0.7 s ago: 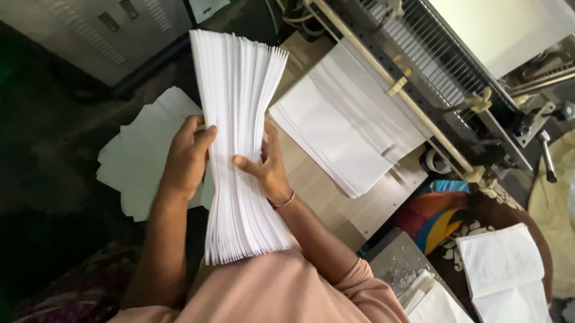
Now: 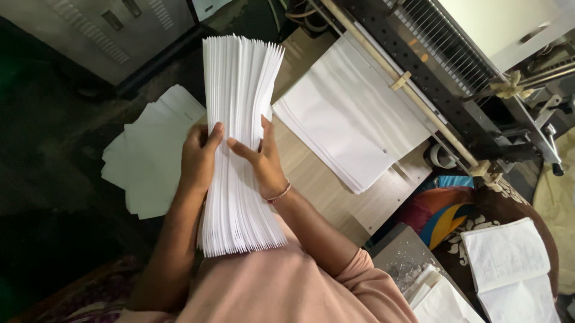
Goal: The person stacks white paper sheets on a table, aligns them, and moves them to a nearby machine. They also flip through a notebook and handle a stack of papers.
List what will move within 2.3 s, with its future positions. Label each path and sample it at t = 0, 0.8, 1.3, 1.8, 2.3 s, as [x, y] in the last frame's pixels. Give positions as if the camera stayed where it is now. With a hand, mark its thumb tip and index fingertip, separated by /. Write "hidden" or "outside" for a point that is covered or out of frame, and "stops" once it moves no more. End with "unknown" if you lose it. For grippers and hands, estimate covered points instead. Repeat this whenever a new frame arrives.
thick stack of white sheets: [237, 148] [223, 153] [200, 159] [204, 163] [192, 149]
thin bunch of white sheets: [352, 115] [352, 115] [352, 115] [353, 114] [296, 157]
left hand: [220, 124]/[220, 129] [211, 153]/[197, 122] [176, 160]/[166, 135] [187, 159]/[171, 131] [199, 143]/[170, 122]
right hand: [233, 142]/[255, 115] [286, 166]/[276, 164] [391, 174]/[378, 182] [379, 156]/[381, 158] [306, 185]/[297, 143]

